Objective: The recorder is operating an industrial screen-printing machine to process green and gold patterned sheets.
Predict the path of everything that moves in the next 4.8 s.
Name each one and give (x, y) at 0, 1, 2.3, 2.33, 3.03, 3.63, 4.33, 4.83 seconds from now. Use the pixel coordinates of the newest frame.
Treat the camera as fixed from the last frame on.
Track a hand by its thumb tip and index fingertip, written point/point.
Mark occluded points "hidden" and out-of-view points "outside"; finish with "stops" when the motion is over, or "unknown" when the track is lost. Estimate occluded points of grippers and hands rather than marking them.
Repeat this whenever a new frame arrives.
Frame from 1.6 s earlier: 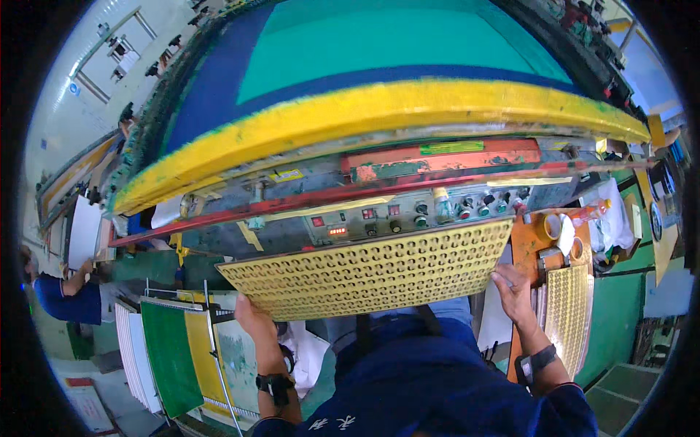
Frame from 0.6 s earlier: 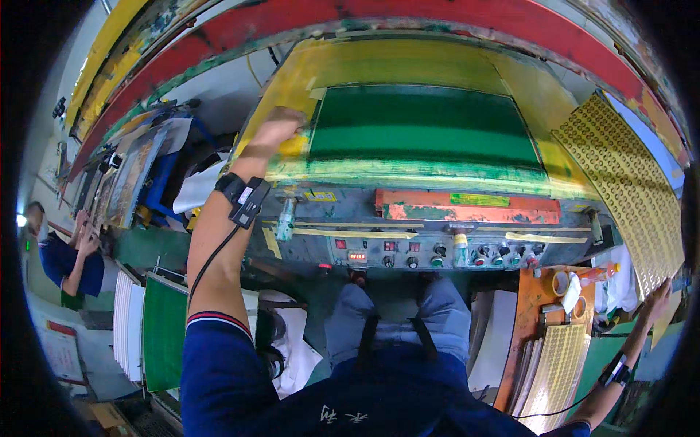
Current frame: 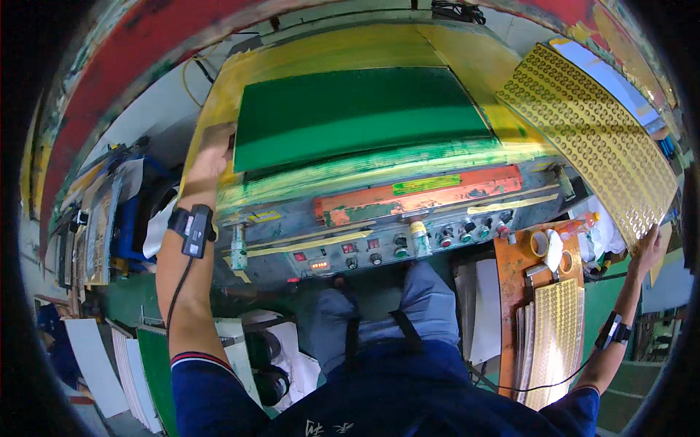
gold patterned sheet, coated green: (596, 137) (328, 103) (348, 113) (346, 113) (346, 113) (241, 188) stops
glossy green coated sheet: (359, 115) (146, 270) (152, 264) (152, 265) (153, 267) (140, 281) (166, 287) (173, 344)
left hand: (237, 124)/(242, 124) (115, 367)/(114, 358) (120, 366)/(118, 356) (120, 365)/(118, 356) (123, 369)/(122, 361) (124, 380)/(123, 374) (136, 393)/(131, 378) (125, 413)/(101, 403)
right hand: (657, 228)/(651, 228) (490, 72)/(485, 67) (489, 83)/(483, 84) (490, 83)/(485, 84) (487, 88)/(487, 89) (374, 85)/(363, 76) (265, 151)/(248, 157) (288, 165)/(275, 208)

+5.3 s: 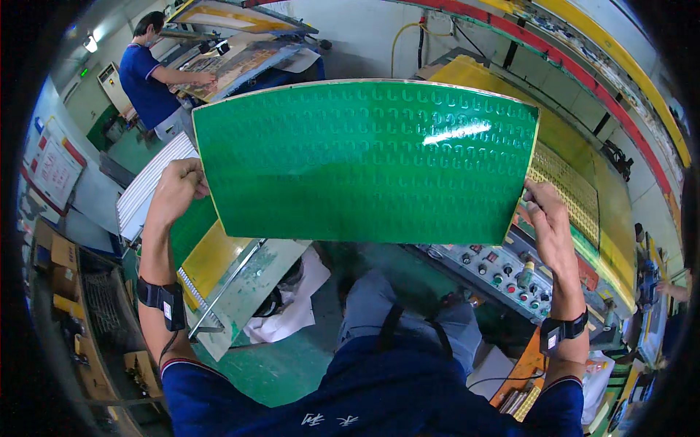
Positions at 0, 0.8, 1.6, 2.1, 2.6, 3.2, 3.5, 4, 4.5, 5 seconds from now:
glossy green coated sheet: (366, 162) (287, 176) (169, 191) (174, 192) (177, 200) (187, 206) (188, 210) (197, 213) (204, 219) (207, 221)
left hand: (196, 175)/(206, 179) (164, 224)/(172, 218) (123, 265)/(115, 255) (128, 261)/(121, 250) (101, 244)/(109, 246) (114, 238)/(121, 242) (121, 240)/(131, 248) (134, 245)/(142, 260) (143, 248)/(142, 265) (144, 251)/(141, 265)
right hand: (534, 204)/(529, 182) (435, 161)/(424, 136) (216, 140)/(210, 120) (223, 146)/(220, 124) (222, 142)/(213, 131) (239, 150)/(230, 138) (212, 130)/(222, 143) (228, 136)/(245, 143) (237, 147)/(247, 144) (239, 143)/(245, 146)

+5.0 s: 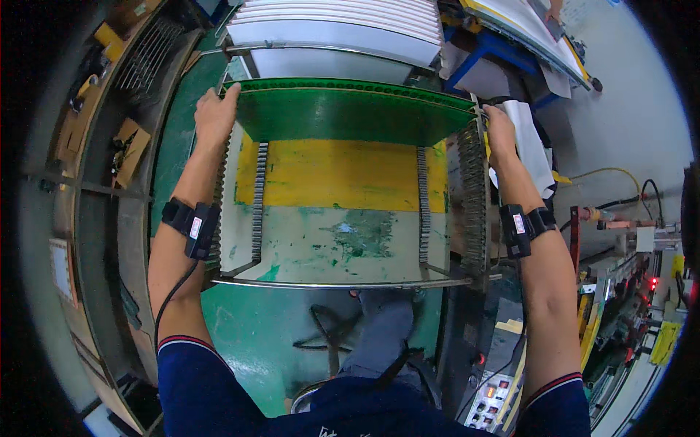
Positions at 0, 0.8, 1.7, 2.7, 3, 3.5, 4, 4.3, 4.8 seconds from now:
glossy green coated sheet: (352, 114) (347, 97) stops
left hand: (237, 84)/(216, 93) (542, 227)/(547, 194) (593, 372)/(590, 367) (592, 373)/(594, 368) (589, 375)/(591, 370) (561, 417)/(566, 414) (592, 316)/(590, 315) (594, 324)/(591, 323) (604, 343)/(606, 339)
right hand: (488, 106)/(483, 110) (578, 407)/(588, 371) outside outside outside outside outside outside outside/(544, 436)

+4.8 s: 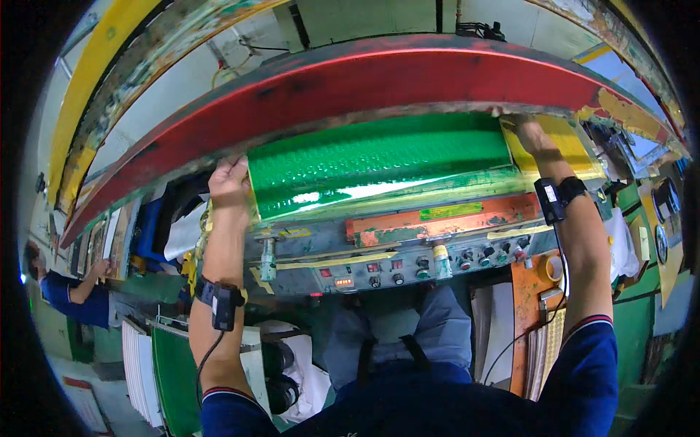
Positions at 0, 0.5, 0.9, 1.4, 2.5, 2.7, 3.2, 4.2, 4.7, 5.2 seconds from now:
gold patterned sheet, coated green: (377, 162) (356, 192) (331, 210) (343, 255) (355, 220) (372, 152) (389, 132) (391, 132) (387, 136) (389, 137)
left hand: (242, 159)/(246, 151) (206, 226)/(216, 213) (188, 248)/(183, 222) (185, 267)/(193, 249) (151, 244)/(170, 220) (215, 184)/(225, 162) (283, 164)/(279, 142) (286, 166)/(279, 145) (284, 187)/(274, 168) (286, 183)/(277, 168)
right hand: (508, 101)/(498, 103) (561, 138)/(526, 129) (557, 194)/(557, 159) (566, 207)/(555, 181) (595, 179)/(561, 159) (561, 134)/(543, 131) (526, 119)/(524, 110) (518, 116)/(518, 108) (516, 121)/(518, 111) (518, 126)/(516, 121)

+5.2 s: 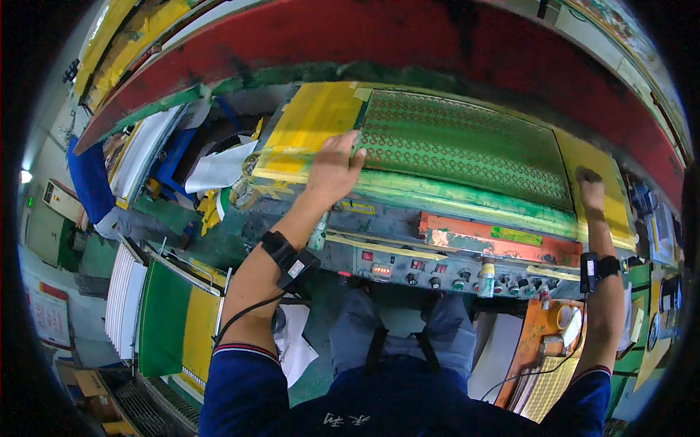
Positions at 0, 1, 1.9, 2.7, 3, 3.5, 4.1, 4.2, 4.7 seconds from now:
gold patterned sheet: (549, 387) (551, 408) (551, 406) (545, 397) (552, 375) (428, 333) (421, 323) (420, 324) (417, 331)
left hand: (361, 152)/(355, 134) (417, 342)/(428, 333) (426, 334)/(437, 327) (507, 355)/(513, 351) (471, 322)/(480, 301) (279, 292)/(284, 260) (274, 296)/(278, 265) (272, 298)/(276, 267) (290, 313)/(291, 292)
right hand: (579, 175)/(578, 170) (537, 363)/(545, 357) (530, 370)/(535, 367) (496, 389)/(505, 380) (569, 389)/(579, 385) (537, 363)/(554, 351) (527, 372)/(532, 366) (521, 363)/(530, 351) (505, 365)/(512, 343)

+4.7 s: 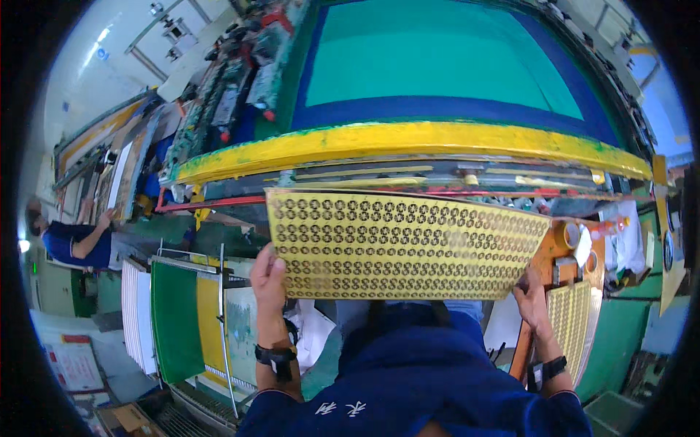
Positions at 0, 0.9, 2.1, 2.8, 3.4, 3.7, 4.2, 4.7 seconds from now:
gold patterned sheet: (402, 247) (408, 250) (401, 270) (401, 246) (408, 248) (481, 188) (638, 154) (628, 144)
left hand: (279, 262)/(278, 243) (285, 258)/(293, 250) (279, 258)/(287, 248) (268, 252)/(277, 247) (269, 254)/(279, 248) (305, 177)/(316, 175) (296, 84)/(296, 80) (301, 71)/(305, 72)
right hand: (519, 289)/(521, 264) (525, 285)/(524, 266) (521, 278)/(520, 259) (518, 269)/(516, 259) (524, 271)/(522, 269) (613, 250)/(612, 240) (673, 251)/(678, 247) (662, 274)/(669, 269)

